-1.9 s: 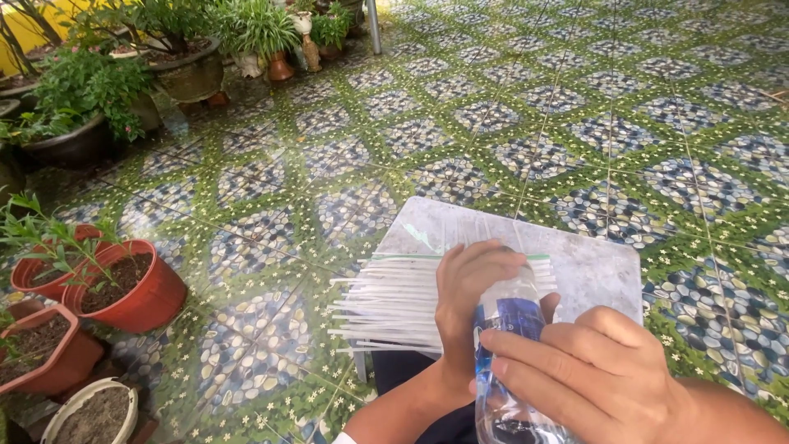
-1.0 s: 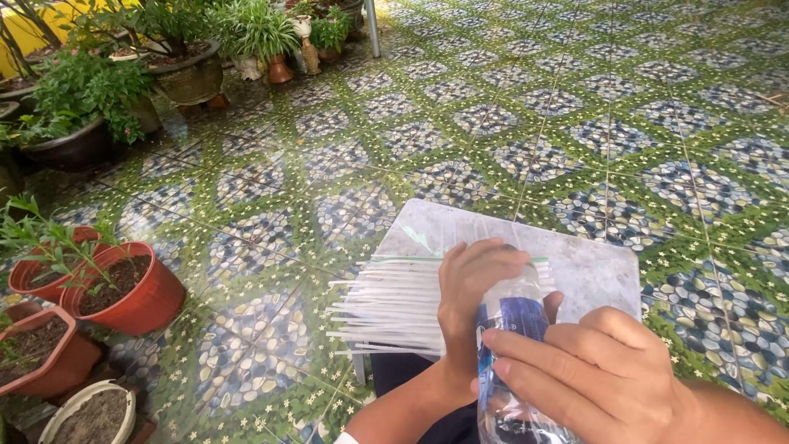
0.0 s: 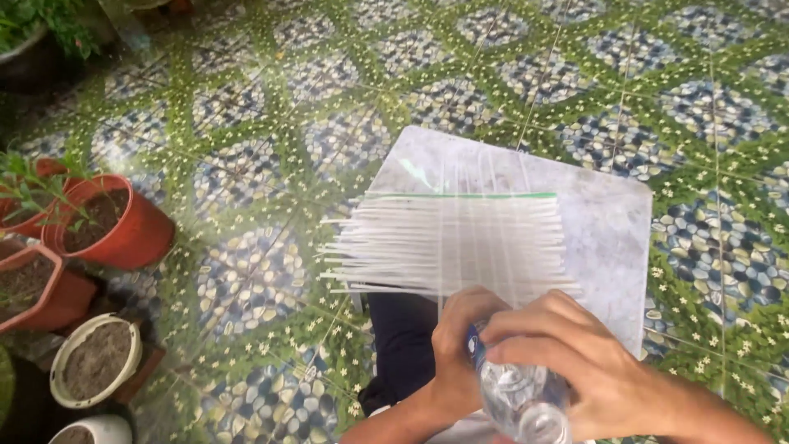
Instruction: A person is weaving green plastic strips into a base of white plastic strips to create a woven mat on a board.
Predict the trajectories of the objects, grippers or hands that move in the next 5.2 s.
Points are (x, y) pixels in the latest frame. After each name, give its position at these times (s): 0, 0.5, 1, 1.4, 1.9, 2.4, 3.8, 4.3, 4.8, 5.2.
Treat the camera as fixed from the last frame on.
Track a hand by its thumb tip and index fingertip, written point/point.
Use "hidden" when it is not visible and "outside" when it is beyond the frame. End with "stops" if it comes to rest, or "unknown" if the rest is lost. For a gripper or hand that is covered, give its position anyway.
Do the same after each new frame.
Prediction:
clear plastic water bottle with blue label: (509, 380) (485, 358) (473, 363) (466, 363) (472, 363) (492, 365) (755, 439) (688, 398) (674, 384) (681, 379)
white bottle cap: hidden (533, 339) (518, 361) (505, 359) (513, 359) (535, 358) hidden hidden hidden hidden
left hand: (525, 345)/(505, 317) (511, 371)/(483, 331) (490, 369)/(475, 333) (489, 370)/(476, 338) (495, 373)/(481, 337) (507, 379)/(491, 342) (544, 408)/(550, 397) (530, 386)/(542, 387) (541, 383)/(554, 391) (543, 391)/(555, 402)
right hand: (502, 435)/(495, 357) (528, 364)/(524, 314) (512, 391)/(522, 363) (517, 389)/(515, 369) (520, 387)/(527, 356) (531, 381)/(548, 372) outside (680, 426)/(688, 428) (671, 421)/(686, 419) (666, 409)/(697, 420)

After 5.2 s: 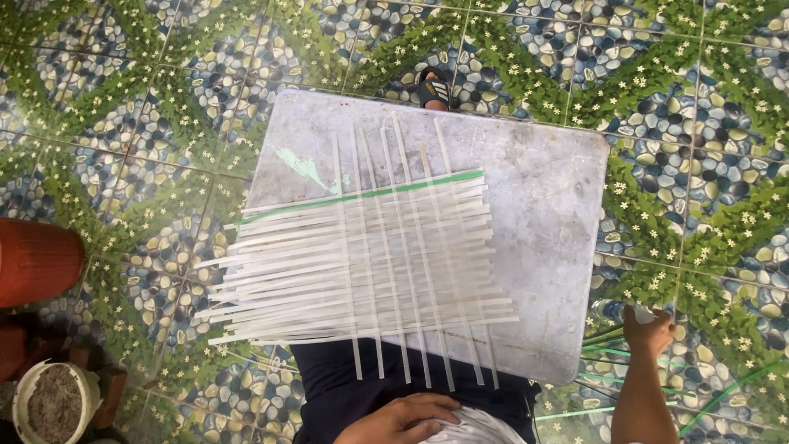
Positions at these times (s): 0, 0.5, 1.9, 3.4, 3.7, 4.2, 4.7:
green plastic strip: hidden hidden hidden (550, 136) (537, 141) (528, 136) (529, 139)
left hand: (439, 426)/(456, 427) (431, 433)/(450, 423) (361, 209)/(354, 164) (400, 207)/(399, 169) (402, 207)/(394, 165) (403, 205)/(389, 159) (405, 205)/(386, 158)
right hand: (626, 307)/(655, 313) (575, 371)/(599, 392) outside (451, 158)/(449, 156) (440, 159)/(437, 157) (438, 162)/(435, 161) (435, 167)/(433, 165)

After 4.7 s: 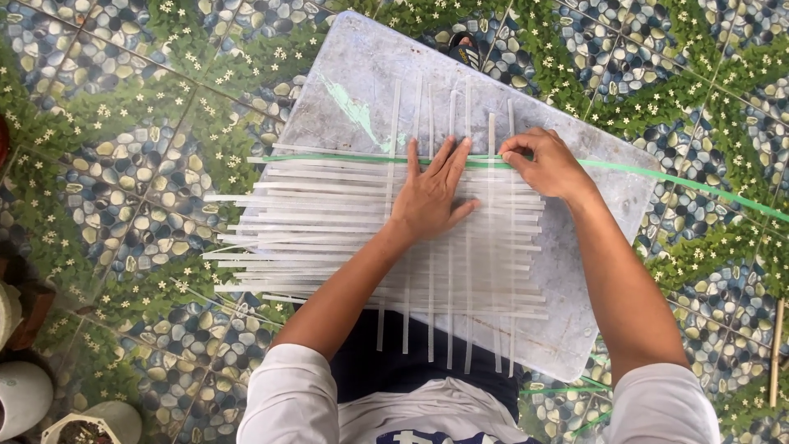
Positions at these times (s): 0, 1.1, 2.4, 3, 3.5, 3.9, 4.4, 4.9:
green plastic strip: (629, 170) (623, 168) (603, 166) (600, 171) (599, 156) stops
left hand: (476, 201)/(469, 142) (451, 184)/(428, 139) stops
right hand: (507, 161)/(502, 156) (474, 157)/(492, 147) (465, 154)/(464, 150) (464, 156)/(464, 152) (469, 158)/(469, 146) (468, 158)/(470, 153) (471, 156)/(473, 152) (463, 156)/(462, 147)

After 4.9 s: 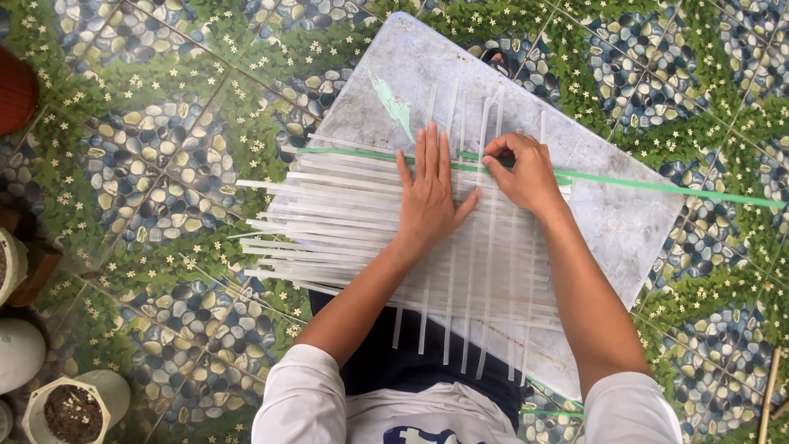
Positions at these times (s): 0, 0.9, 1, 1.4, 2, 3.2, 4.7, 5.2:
green plastic strip: (624, 184) (618, 183) (614, 183) (612, 180) (611, 184) (587, 173) (569, 161) (553, 157)
left hand: (480, 190)/(443, 135) (444, 184)/(425, 143) (444, 184)/(425, 143) (443, 184)/(423, 142) (442, 184)/(423, 144) (443, 183)/(417, 142) (445, 182)/(409, 140) (444, 182)/(424, 138)
right hand: (487, 163)/(488, 154) (469, 151)/(466, 148) (469, 152)/(463, 150) (468, 153)/(459, 153) (465, 148)/(455, 150) (452, 148)/(453, 145) (465, 154)/(466, 151) (560, 144)/(569, 124)

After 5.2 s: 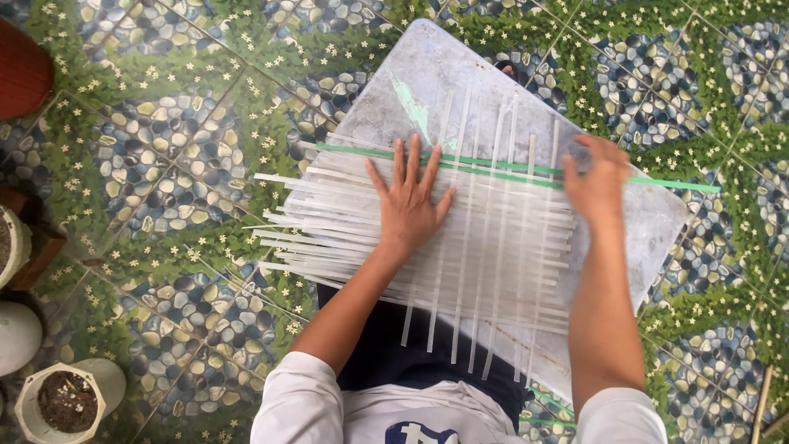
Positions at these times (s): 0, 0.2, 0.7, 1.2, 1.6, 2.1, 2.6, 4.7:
green plastic strip: (557, 171) (554, 174) (506, 167) (489, 161) (476, 157) (434, 146) (423, 140) (402, 115)
left hand: (454, 188)/(436, 146) (456, 189)/(437, 144) (457, 187)/(437, 142) (458, 184)/(440, 140) (459, 182)/(443, 139) (460, 187)/(445, 140) (462, 184)/(439, 136) (388, 284)/(386, 281)
right hand: (565, 160)/(574, 141) (607, 181)/(613, 169) (561, 178)/(558, 173) (570, 178)/(565, 173) (584, 178)/(583, 173) (571, 175)/(568, 169) (574, 176)/(568, 172) (465, 368)/(470, 360)

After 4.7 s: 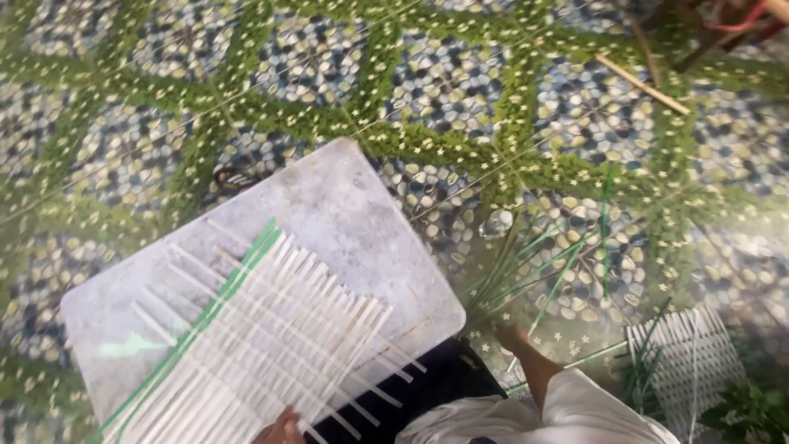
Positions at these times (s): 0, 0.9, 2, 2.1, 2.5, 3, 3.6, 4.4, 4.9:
green plastic strip: hidden hidden hidden (455, 192) (221, 239) (247, 206) (249, 189) (182, 213) (221, 211)
left hand: (298, 419)/(301, 415) outside (156, 319)/(121, 298) (158, 326)/(131, 305) (164, 329)/(131, 307) (160, 331)/(126, 309) (162, 329)/(131, 308) (165, 329)/(125, 314) (163, 331)/(127, 315)
right hand: (498, 328)/(495, 317) (449, 307)/(463, 311) (590, 148)/(587, 142) (474, 157)/(450, 131) (180, 262)/(166, 259) (220, 236)/(220, 232) (228, 225)/(219, 229) (176, 254)/(178, 254) (204, 252)/(199, 254)

